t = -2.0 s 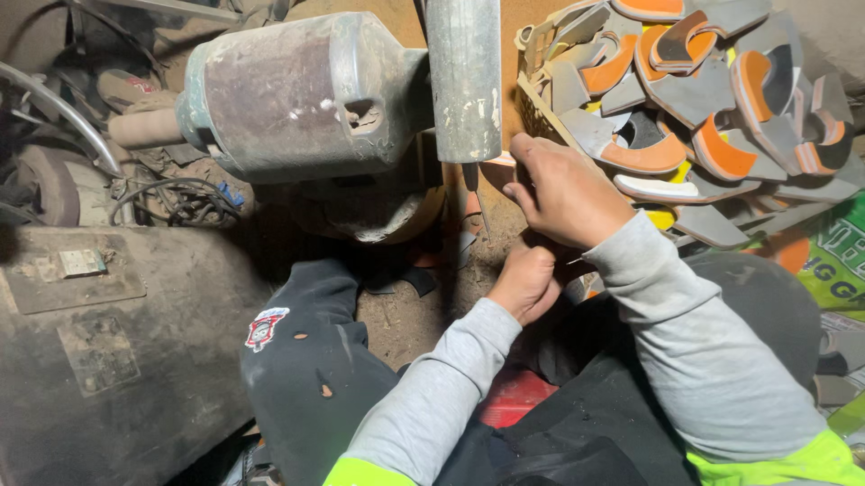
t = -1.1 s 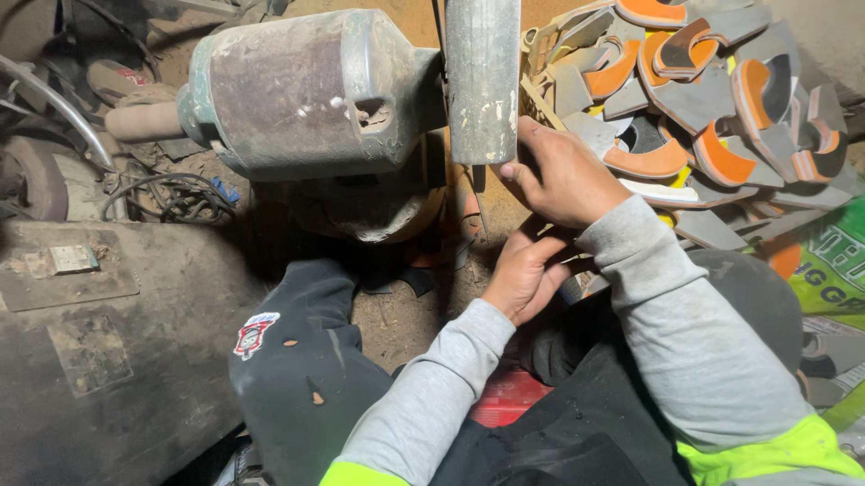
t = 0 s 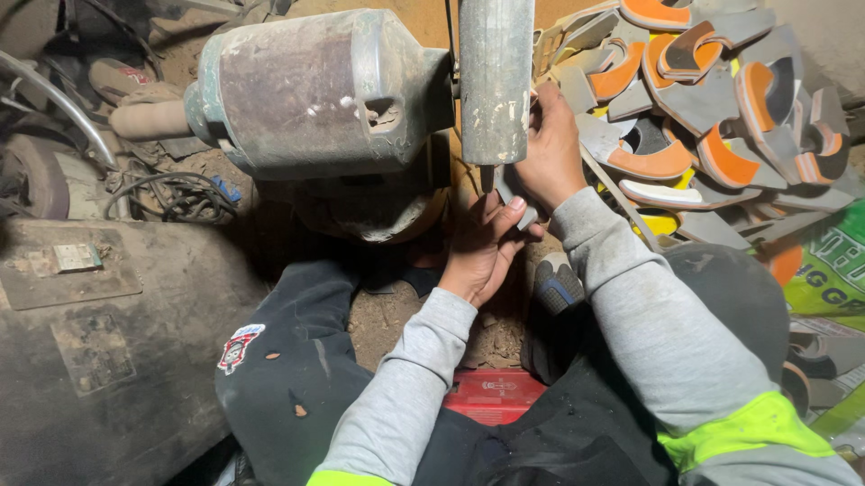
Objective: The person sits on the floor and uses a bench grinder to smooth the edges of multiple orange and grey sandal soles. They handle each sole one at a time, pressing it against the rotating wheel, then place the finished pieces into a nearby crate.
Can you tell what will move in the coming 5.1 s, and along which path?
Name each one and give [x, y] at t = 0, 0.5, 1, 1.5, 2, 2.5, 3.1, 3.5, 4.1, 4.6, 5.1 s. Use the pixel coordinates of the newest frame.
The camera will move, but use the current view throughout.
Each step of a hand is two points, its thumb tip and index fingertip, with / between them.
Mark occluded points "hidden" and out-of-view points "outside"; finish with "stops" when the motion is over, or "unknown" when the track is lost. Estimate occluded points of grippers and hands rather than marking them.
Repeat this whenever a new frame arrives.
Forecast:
orange and grey curved sandal sole piece: [508, 182] [543, 235] [527, 211] [505, 182] [509, 176] [543, 212] [536, 224] [529, 201] [523, 184] [517, 189] [510, 169]
left hand: [516, 205]/[515, 199] [594, 266]/[604, 254] [559, 248]/[558, 240] [532, 211]/[537, 211] [527, 185]/[534, 190] [601, 229]/[618, 237] [568, 256]/[557, 262] [601, 231]/[611, 211] [622, 215]/[635, 199] [544, 217]/[552, 210] [521, 183]/[524, 186]
right hand: [509, 114]/[525, 107] [518, 204]/[525, 201] [525, 174]/[529, 176] [506, 136]/[531, 135] [508, 106]/[522, 110] [519, 174]/[540, 166] [545, 211]/[525, 188] [519, 193]/[513, 172] [524, 172]/[549, 148] [519, 144]/[516, 123] [504, 102]/[519, 91]

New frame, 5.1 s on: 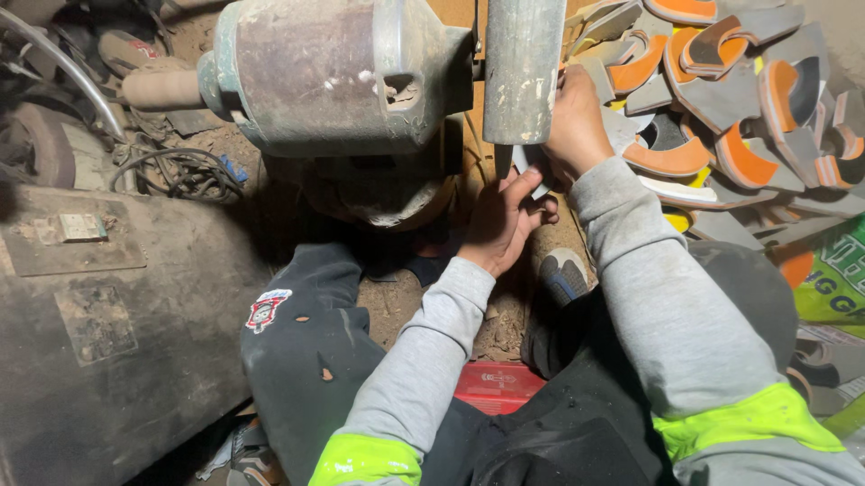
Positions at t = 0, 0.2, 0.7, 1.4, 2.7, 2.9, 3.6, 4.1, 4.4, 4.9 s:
orange and grey curved sandal sole piece: [522, 159] [522, 171] [534, 187] [529, 173] [522, 165] [530, 183] [540, 206] [554, 198] [536, 185] [535, 185]
left hand: [533, 174]/[535, 177] [544, 197]/[550, 191] [594, 238]/[605, 223] [588, 226]/[599, 200] [524, 182]/[529, 182] [550, 205]/[552, 206] [575, 241]/[570, 233] [592, 229]/[577, 213] [607, 217]/[591, 198] [599, 225]/[591, 210]
right hand: [520, 90]/[535, 81] [518, 108]/[537, 89] [531, 182]/[541, 134] [530, 162]/[547, 146] [513, 99]/[536, 84] [519, 116]/[527, 103] [548, 186]/[538, 171] [558, 199]/[534, 157] [534, 190]/[525, 154] [528, 162]/[537, 154]

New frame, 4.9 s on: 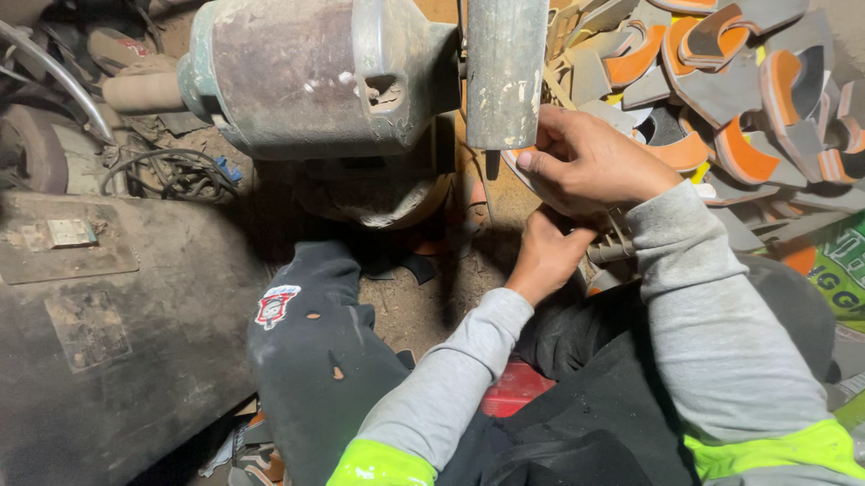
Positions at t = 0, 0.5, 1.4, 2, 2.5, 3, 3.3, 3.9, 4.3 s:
orange and grey curved sandal sole piece: [530, 182] [515, 169] [540, 205] [548, 193] [546, 207] [546, 189] [528, 186] [553, 203] [554, 201]
left hand: [596, 222]/[588, 207] [545, 196]/[550, 210] [579, 250]/[578, 253] [532, 250]/[517, 203] [568, 247]/[565, 234] [564, 243]/[556, 216] [571, 232]/[576, 225] [583, 214]/[598, 202] [581, 217]/[598, 206]
right hand: [521, 160]/[531, 151] [522, 129]/[530, 104] [543, 178]/[532, 149] [558, 155]/[558, 137] [565, 177]/[556, 165] [555, 150]/[548, 145] [522, 150]/[503, 148] [519, 128]/[504, 116] [515, 128]/[506, 122]

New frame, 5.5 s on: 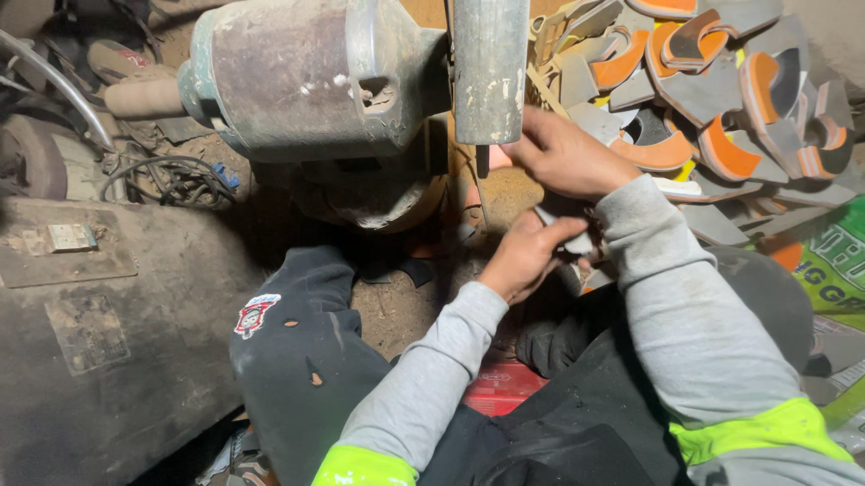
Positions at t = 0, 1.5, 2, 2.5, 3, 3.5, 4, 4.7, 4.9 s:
orange and grey curved sandal sole piece: [541, 205] [494, 181] [483, 192] [480, 200] [494, 183] [488, 183] [475, 194] [483, 189] [498, 179]
left hand: [580, 222]/[591, 223] [481, 211]/[480, 193] [452, 226]/[459, 217] [442, 236]/[451, 220] [484, 218]/[482, 199] [473, 219]/[474, 200] [442, 225]/[448, 220] [447, 235]/[452, 212] [475, 224]/[477, 200]
right hand: [503, 138]/[493, 125] [507, 153]/[525, 93] [498, 168]/[519, 118] [502, 196]/[521, 150] [511, 149]/[527, 90] [504, 149]/[521, 98] [495, 175]/[515, 136] [514, 175]/[528, 135] [519, 160]/[537, 110]

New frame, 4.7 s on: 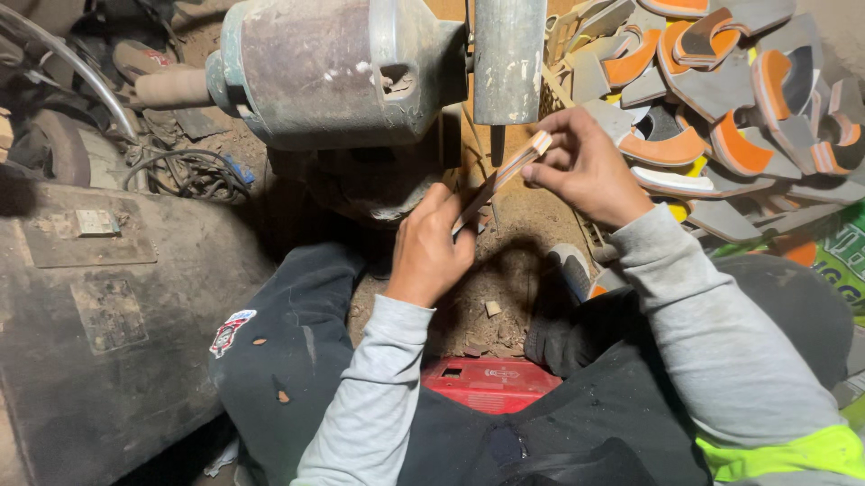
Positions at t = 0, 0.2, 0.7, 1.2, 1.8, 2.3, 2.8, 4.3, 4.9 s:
orange and grey curved sandal sole piece: [495, 182] [510, 172] [502, 174] [487, 186] [490, 186] [506, 184] [506, 176] stops
left hand: [459, 227]/[464, 205] [487, 216]/[489, 193] [488, 208]/[483, 197] [457, 218]/[464, 213] [446, 226]/[457, 197] [467, 201]/[474, 187] [466, 188]/[474, 175] [464, 195]/[485, 187] [463, 193]/[479, 186]
right hand: [526, 169]/[540, 130] [531, 153]/[549, 105] [517, 141]/[538, 94] [506, 171]/[531, 133] [529, 194]/[529, 166] [537, 134]/[549, 154] [539, 120]/[546, 125] [544, 127]/[554, 132] [536, 117]/[540, 117]

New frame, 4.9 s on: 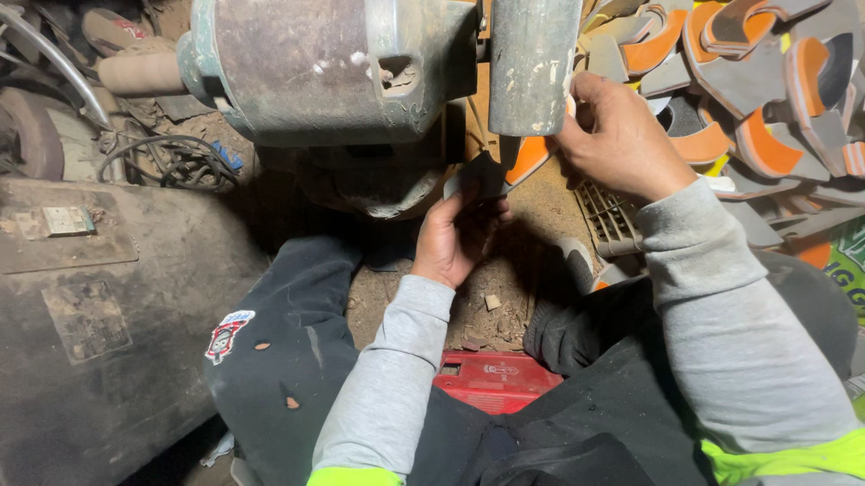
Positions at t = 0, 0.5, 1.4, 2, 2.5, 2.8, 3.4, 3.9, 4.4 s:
orange and grey curved sandal sole piece: [512, 171] [488, 188] [517, 167] [495, 174] [455, 205] [476, 188] [508, 168] [482, 187] [475, 191]
left hand: [465, 186]/[482, 178] [441, 195]/[454, 184] [469, 188]/[490, 178] [452, 187]/[469, 180] [414, 187]/[422, 186] [442, 200]/[441, 177] [465, 182]/[482, 174] [442, 191]/[452, 182] [442, 200]/[445, 182]
right hand: [547, 108]/[551, 108] [526, 154]/[527, 154] [558, 118]/[566, 121] [541, 132]/[538, 130] [511, 212]/[511, 217] [531, 193]/[532, 183] [562, 123]/[568, 128] [527, 160]/[536, 165] [530, 201]/[531, 191]

